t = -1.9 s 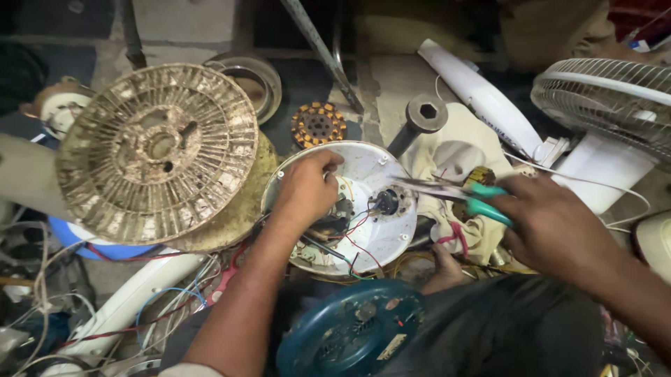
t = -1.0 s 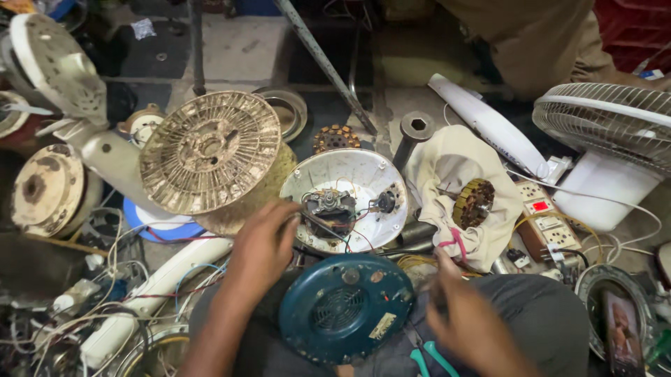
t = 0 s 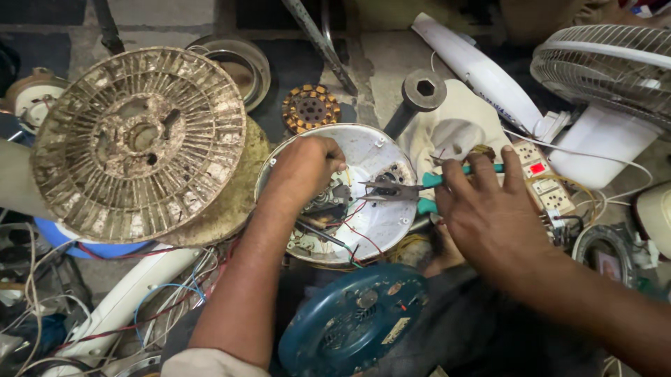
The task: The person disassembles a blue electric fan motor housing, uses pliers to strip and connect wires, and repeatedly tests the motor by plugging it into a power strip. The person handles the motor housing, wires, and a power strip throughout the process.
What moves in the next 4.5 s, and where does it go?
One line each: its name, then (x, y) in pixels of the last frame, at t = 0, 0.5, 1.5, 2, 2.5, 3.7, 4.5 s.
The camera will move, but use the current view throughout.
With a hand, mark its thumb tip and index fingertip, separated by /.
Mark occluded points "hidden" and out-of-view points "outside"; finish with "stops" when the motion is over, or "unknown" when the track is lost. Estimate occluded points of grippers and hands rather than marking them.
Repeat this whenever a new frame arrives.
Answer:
teal vented base cover: (354, 320) (354, 320) (354, 320) (354, 320) (359, 328) (340, 196) (341, 196)
green-handled long-nose pliers: (419, 193) (414, 197) (413, 206) (483, 360) (428, 338) stops
thin coloured motor wires: (353, 206) (353, 206) (353, 205) (372, 219) (372, 219) hidden hidden
left hand: (343, 167)/(340, 159) (345, 167)/(342, 162) (342, 169)/(340, 160) (399, 225)/(395, 184) (333, 351)/(317, 306) (282, 194)/(253, 185) (303, 187)/(274, 167)
right hand: (457, 214)/(447, 187) (431, 248)/(441, 194) (451, 239)/(443, 211) outside/(490, 336) (425, 309)/(416, 285) (372, 147)/(371, 124) (422, 152)/(422, 138)

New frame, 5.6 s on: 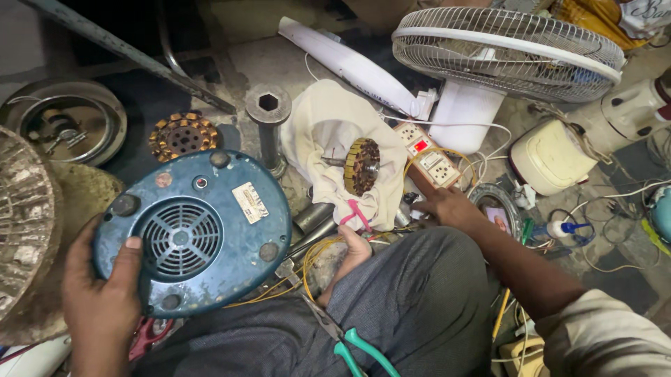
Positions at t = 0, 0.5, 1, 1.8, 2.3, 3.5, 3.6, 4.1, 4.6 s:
teal vented base cover: (192, 232) (195, 233) (194, 233) (211, 225) (224, 229) (232, 225) (223, 206) (106, 156) (113, 151)
left hand: (134, 241)/(107, 219) (137, 241)/(109, 220) (133, 244)/(102, 222) (146, 234)/(121, 217) (167, 207)/(134, 195) (161, 186)/(132, 197) (146, 174)/(123, 203) (71, 202)/(73, 205) (58, 189)/(44, 202)
right hand: (421, 224)/(415, 205) (450, 173)/(460, 168) (437, 182)/(447, 174) (300, 198)/(296, 185) (310, 217)/(287, 169) (313, 205)/(297, 179) (306, 208)/(292, 189) (296, 212)/(285, 201) (292, 211)/(283, 201)

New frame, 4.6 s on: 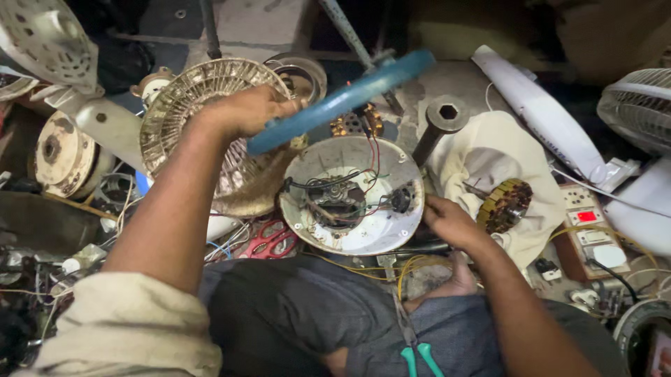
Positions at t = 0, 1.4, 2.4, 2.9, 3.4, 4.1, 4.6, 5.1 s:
teal vented base cover: (341, 102) (283, 148) (290, 148) (290, 149) (290, 150) (293, 150) (289, 151) (276, 154)
green-handled long-nose pliers: (414, 346) (434, 343) (427, 206) (413, 203) (422, 199) (442, 191) (426, 194) (442, 200)
left hand: (297, 116)/(283, 121) (240, 140)/(247, 167) (245, 141)/(259, 163) (245, 141)/(254, 170) (245, 140)/(258, 167) (247, 143)/(261, 167) (252, 141)/(260, 171) (255, 146)/(263, 171)
right hand: (424, 210)/(418, 199) (455, 356)/(455, 336) (453, 243)/(458, 227) (438, 234)/(434, 216) (451, 229)/(451, 212) (507, 221)/(478, 194) (473, 224)/(457, 199) (475, 246)/(476, 213)

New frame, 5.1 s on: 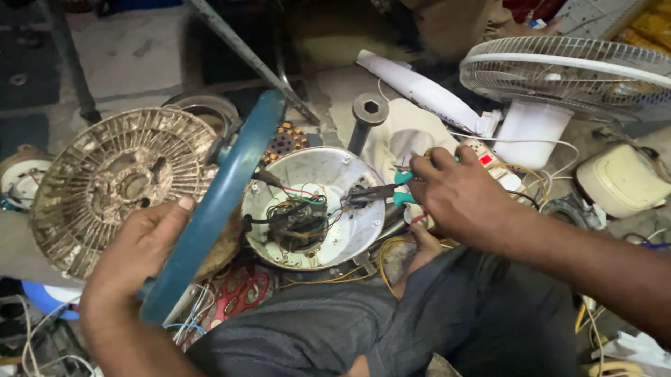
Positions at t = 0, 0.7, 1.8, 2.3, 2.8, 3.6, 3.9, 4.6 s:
teal vented base cover: (212, 206) (178, 193) (230, 200) (234, 196) (251, 197) (290, 314) (320, 314) (342, 302)
green-handled long-nose pliers: (395, 190) (430, 326) stops
white plug with black cord: (510, 182) (522, 180) (492, 184) (472, 205) stops
thin coloured motor wires: (333, 210) (339, 205) (339, 205) (339, 205) (337, 207) (333, 210) (327, 211) (336, 192)
left hand: (186, 206)/(201, 231) (213, 204)/(219, 218) (203, 201)/(204, 226) (193, 197)/(197, 213) (197, 207)/(201, 229) (236, 278)/(219, 248) (282, 278)/(271, 243) (335, 210)/(329, 205)
right hand: (433, 217)/(423, 190) (507, 180)/(514, 161) (483, 195)/(500, 182) (467, 186)/(463, 180) (303, 237)/(296, 225) (360, 205)/(364, 203) (354, 200)/(365, 197) (347, 192)/(346, 180)

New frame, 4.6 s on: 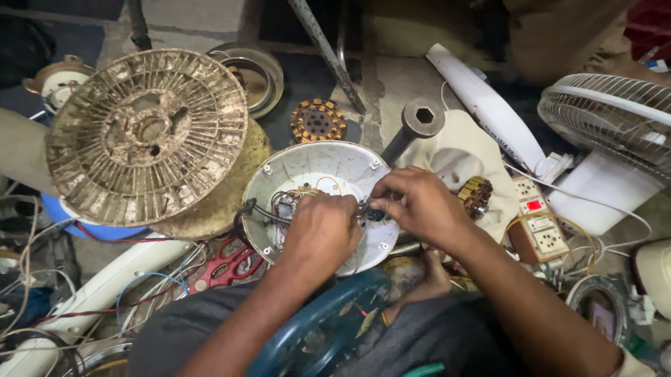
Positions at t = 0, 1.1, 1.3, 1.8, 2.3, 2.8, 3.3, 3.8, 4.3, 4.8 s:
left hand: (355, 225)/(350, 216) (355, 209)/(355, 205) (355, 210)/(357, 206) (358, 214)/(358, 210) stops
right hand: (374, 209)/(378, 196) (378, 215)/(375, 205) (376, 215)/(370, 203) (378, 216)/(380, 207) (377, 204)/(382, 196) (382, 219)/(381, 205) (386, 224)/(383, 205) (379, 214)/(394, 212) (389, 213)/(371, 196) (387, 219)/(383, 207)

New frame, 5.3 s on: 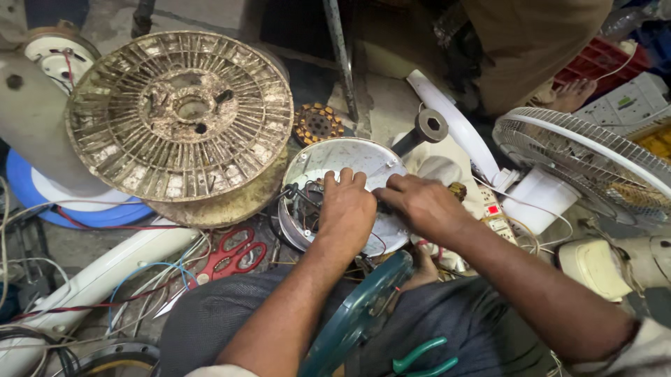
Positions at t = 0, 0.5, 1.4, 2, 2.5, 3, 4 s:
right hand: (393, 206)/(374, 191) (388, 211)/(388, 201) (377, 207)/(387, 201) (394, 204)/(366, 190) (379, 199)/(377, 196) (384, 215)/(382, 200) (378, 214)/(372, 198)

